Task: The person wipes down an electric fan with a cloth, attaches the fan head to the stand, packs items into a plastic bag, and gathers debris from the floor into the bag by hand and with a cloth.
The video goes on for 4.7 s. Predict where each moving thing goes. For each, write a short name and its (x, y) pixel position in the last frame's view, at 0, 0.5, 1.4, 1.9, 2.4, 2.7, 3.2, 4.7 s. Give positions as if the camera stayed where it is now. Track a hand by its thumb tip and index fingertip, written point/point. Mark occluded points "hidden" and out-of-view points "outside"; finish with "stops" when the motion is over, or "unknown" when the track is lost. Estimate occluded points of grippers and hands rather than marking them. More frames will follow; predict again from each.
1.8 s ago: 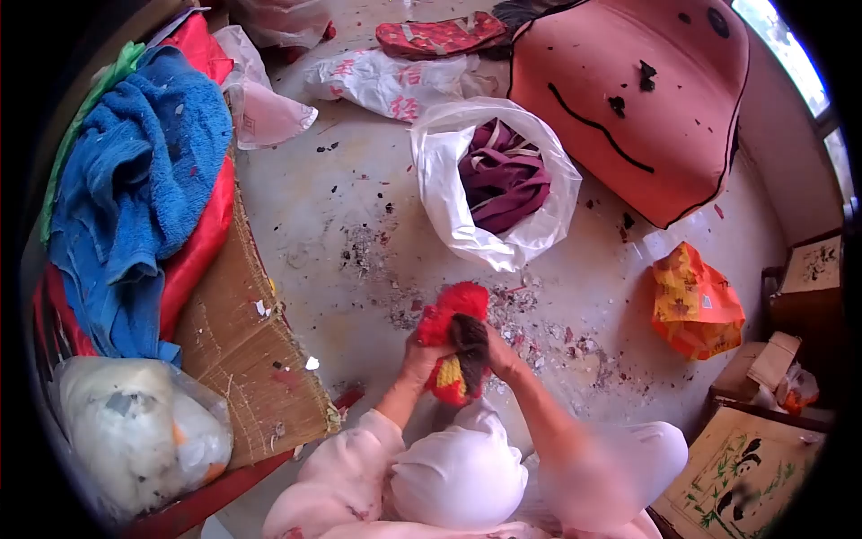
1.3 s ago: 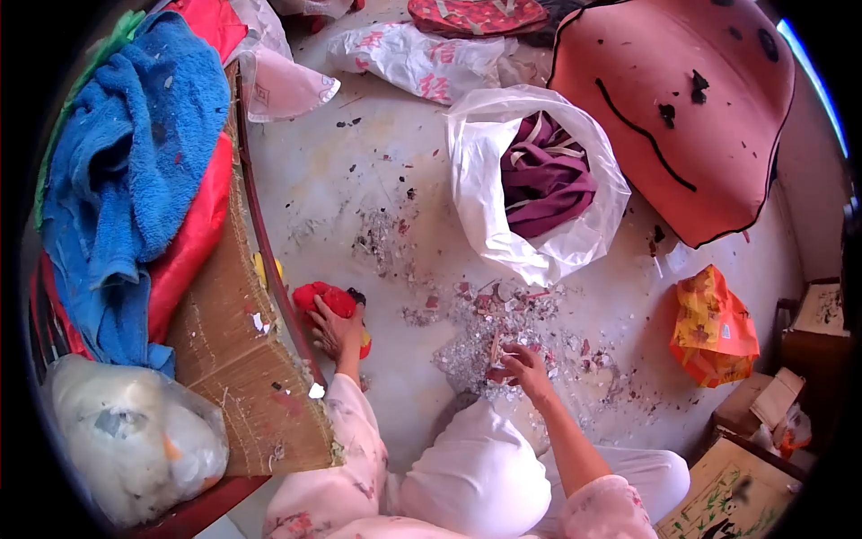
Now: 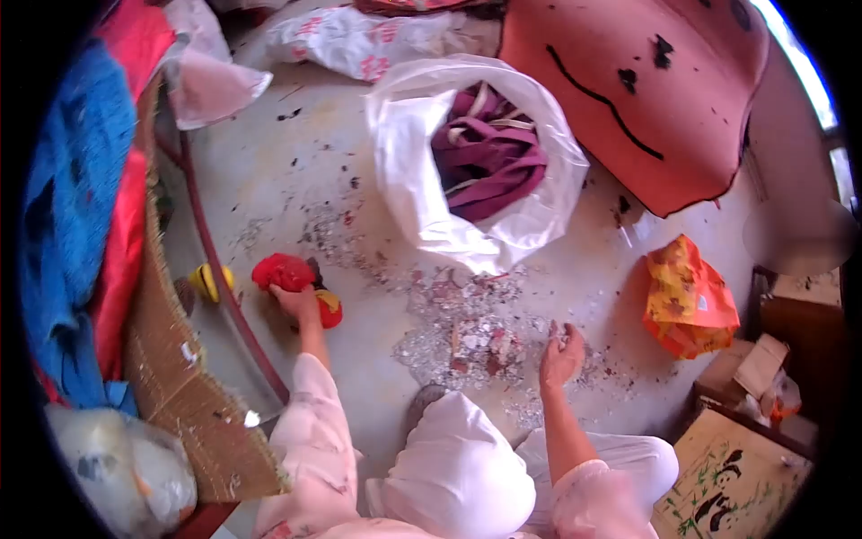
red, yellow and brown knitted cloth: (295, 283) (390, 290) (338, 283) stops
pile of dust and paint-chip debris: (471, 330) (491, 328) (498, 312) (516, 152) (480, 334) (485, 340) (507, 345) (503, 339)
left hand: (307, 280)/(284, 273) (410, 309)/(404, 269) (503, 347)/(500, 314) (506, 184)/(492, 109) (428, 357)/(415, 328) (493, 332)/(490, 300) (500, 340)/(508, 313) (413, 392)/(416, 369)
right hand: (553, 339)/(567, 327) (533, 329)/(550, 313) (505, 320)/(501, 321) (537, 145)/(540, 147) (520, 270)/(527, 248) (483, 347)/(487, 325) (519, 377)/(521, 380) (464, 413)/(469, 420)

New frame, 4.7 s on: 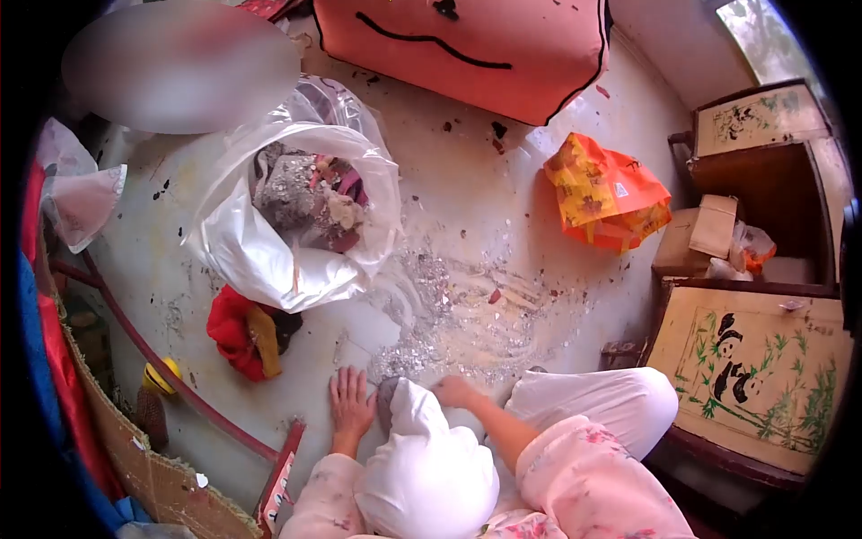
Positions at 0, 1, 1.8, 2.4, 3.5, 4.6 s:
open white plastic bag: (296, 205) (325, 100) (339, 179) stops
pile of dust and paint-chip debris: (424, 323) (424, 323) (424, 323) (451, 311) (394, 220) (425, 327)
left hand: (373, 395)/(362, 372) (273, 133)/(272, 128) (401, 380)/(391, 347) (434, 300)/(423, 269) (416, 245)/(388, 197) (418, 349)/(407, 336)
right hand: (429, 393)/(439, 397) (388, 125)/(381, 119) (480, 353)/(506, 357) (505, 302)/(523, 291) (412, 190)/(406, 183) (433, 333)/(437, 321)

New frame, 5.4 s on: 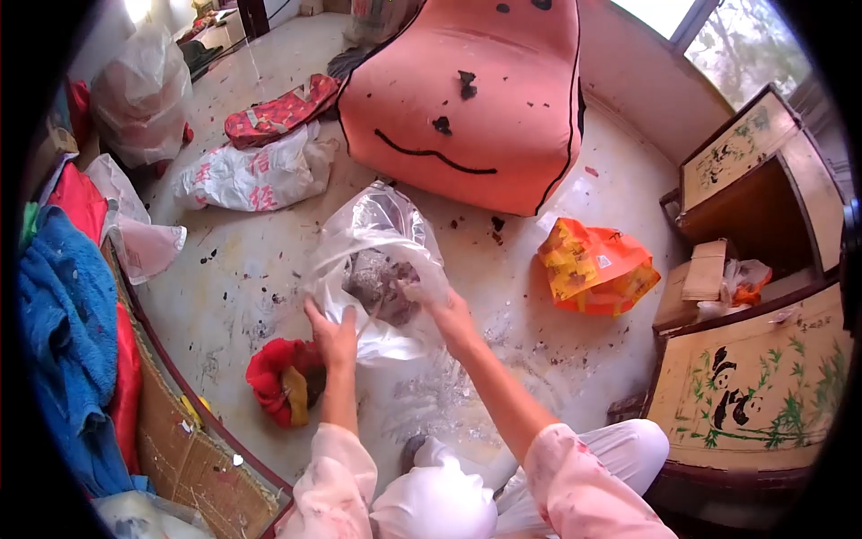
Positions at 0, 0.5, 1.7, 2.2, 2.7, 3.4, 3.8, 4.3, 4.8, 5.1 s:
red, yellow and brown knitted cloth: (285, 380) (285, 380) (305, 350) (411, 360) (522, 361) (522, 357) (506, 380) (483, 351) (478, 336) (500, 381)
open white plastic bag: (377, 274) (399, 215) (432, 197) (425, 247) (397, 303) (388, 216) (374, 238) (370, 237) (384, 237) (404, 257)
left hand: (343, 309)/(312, 293) (370, 197)/(349, 171) (299, 346)/(287, 345) (435, 356)/(420, 329) (477, 369)/(460, 345) (429, 270)/(428, 257) (420, 311)/(414, 291) (342, 261)/(338, 270) (345, 224)/(336, 208) (371, 249)/(366, 236)
right hand: (425, 296)/(428, 279) (460, 211)/(457, 203) (450, 264)/(432, 262) (465, 311)/(468, 303) (532, 364)/(535, 340) (530, 369)/(535, 343) (499, 405)/(509, 373) (485, 336)/(492, 317) (485, 323)/(491, 305) (477, 407)/(509, 370)

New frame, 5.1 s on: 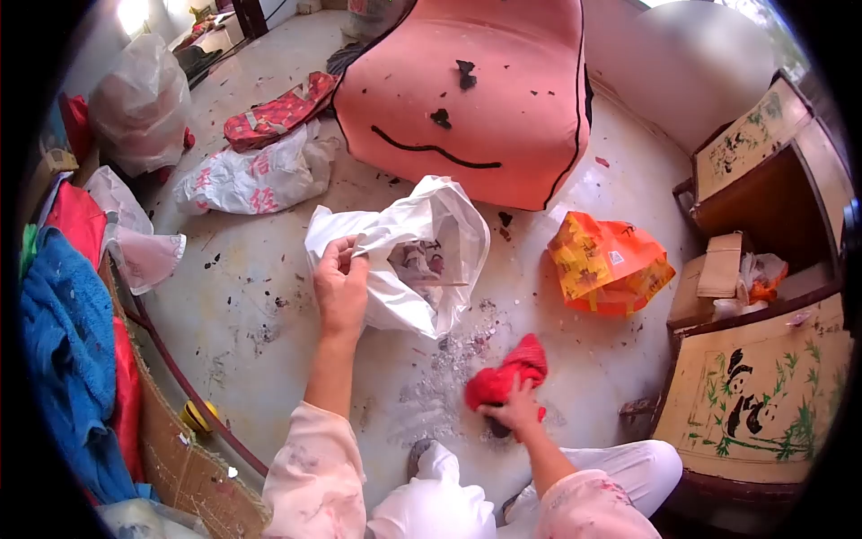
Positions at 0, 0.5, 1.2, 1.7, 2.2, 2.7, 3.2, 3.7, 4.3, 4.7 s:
red, yellow and brown knitted cloth: (508, 384) (538, 308) (541, 240) (454, 321) (518, 335) (476, 350) (471, 350) (466, 347) (489, 341) (438, 376)
open white plastic bag: (404, 259) (336, 239) (307, 254) (380, 204) (388, 222) (377, 227) (420, 209) (430, 216) stops
pile of dust and paint-chip debris: (438, 380) (438, 380) (438, 380) (438, 380) (438, 380) (438, 380) (438, 380) (438, 380) (444, 385) (399, 397)
left hand: (364, 255)/(359, 240) (268, 240)/(256, 227) (245, 261)/(238, 260) (331, 168)/(328, 161) (361, 229)/(334, 216) (353, 253)/(340, 245) (388, 248)/(366, 232) (383, 422)/(350, 413) (390, 364)/(384, 348) (446, 395)/(418, 351)
right hand: (484, 411)/(518, 372) (539, 324)/(549, 301) (544, 247)/(551, 228) (465, 334)/(452, 314) (522, 355)/(524, 321) (485, 368)/(487, 327) (485, 247)/(492, 228) (456, 351)/(472, 312) (481, 356)/(478, 325) (433, 374)/(427, 341)

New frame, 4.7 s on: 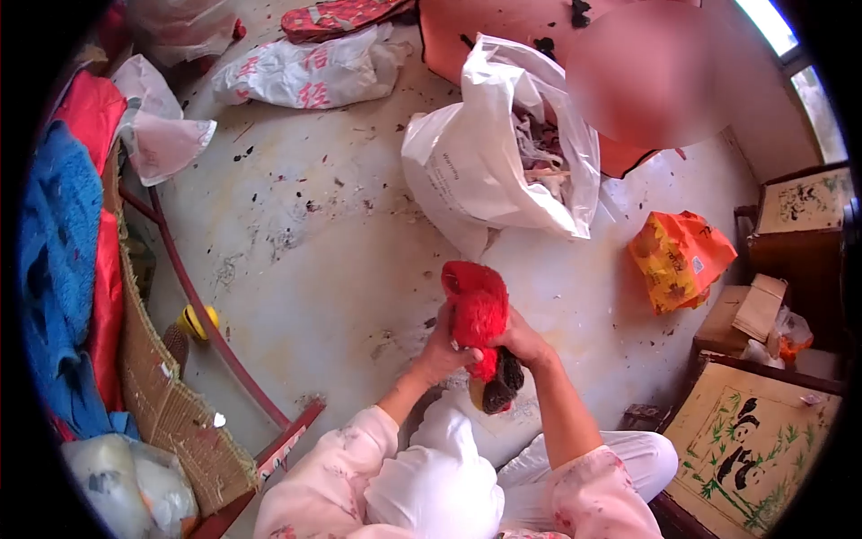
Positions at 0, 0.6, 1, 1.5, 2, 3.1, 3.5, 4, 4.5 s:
red, yellow and brown knitted cloth: (482, 331) (336, 347) (435, 313) (406, 292) (387, 286) stops
pile of dust and paint-chip debris: (428, 344) (428, 344) (476, 349) (480, 353) (489, 349) (495, 352) (482, 367) (490, 344) (465, 363)
left hand: (483, 355)/(461, 295) (338, 341)/(316, 324) (433, 313)/(422, 287) (417, 321)/(426, 279) (476, 367)/(471, 331) (476, 305)/(480, 289) (449, 370)/(450, 336) (496, 346)/(494, 333) (593, 207)/(606, 156)
right hand: (477, 328)/(477, 287) (537, 399)/(545, 396) (506, 348)/(509, 342) (525, 320)/(528, 304) (505, 342)/(509, 339) (523, 324)/(527, 304) (523, 372)/(530, 355) (502, 338)/(502, 339) (639, 175)/(646, 164)

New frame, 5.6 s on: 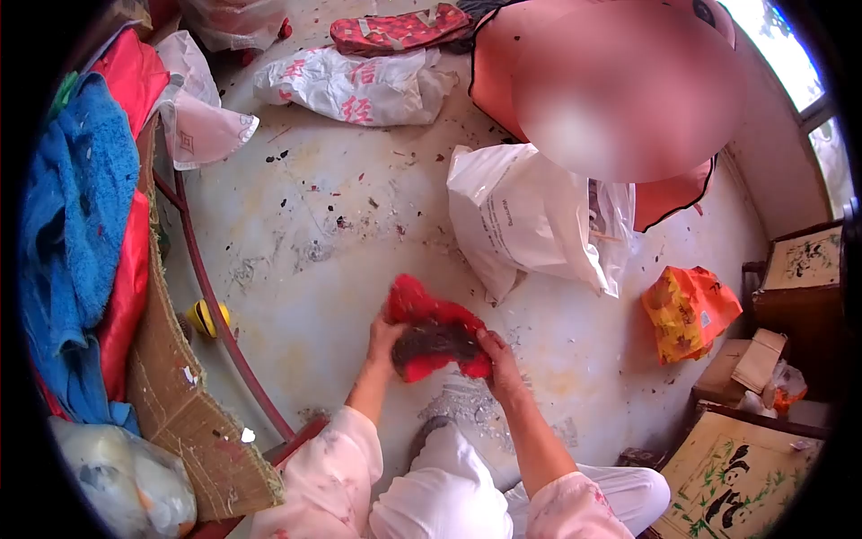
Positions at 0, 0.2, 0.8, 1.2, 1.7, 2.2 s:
red, yellow and brown knitted cloth: (435, 337) (439, 338) (388, 308) (284, 281) (418, 234) (450, 335)
pile of dust and paint-chip debris: (465, 402) (465, 402) (465, 402) (465, 402) (465, 402) (481, 387)
left hand: (419, 326)/(412, 300) (414, 332)/(403, 297) (381, 338)/(350, 290) (300, 282)/(259, 271) (449, 253)/(444, 243) (459, 361)/(470, 347)
right hand: (483, 334)/(471, 330) (477, 336)/(467, 329) (439, 305)/(434, 297) (492, 364)/(488, 364) (500, 374)/(496, 373) (506, 390)/(513, 371)

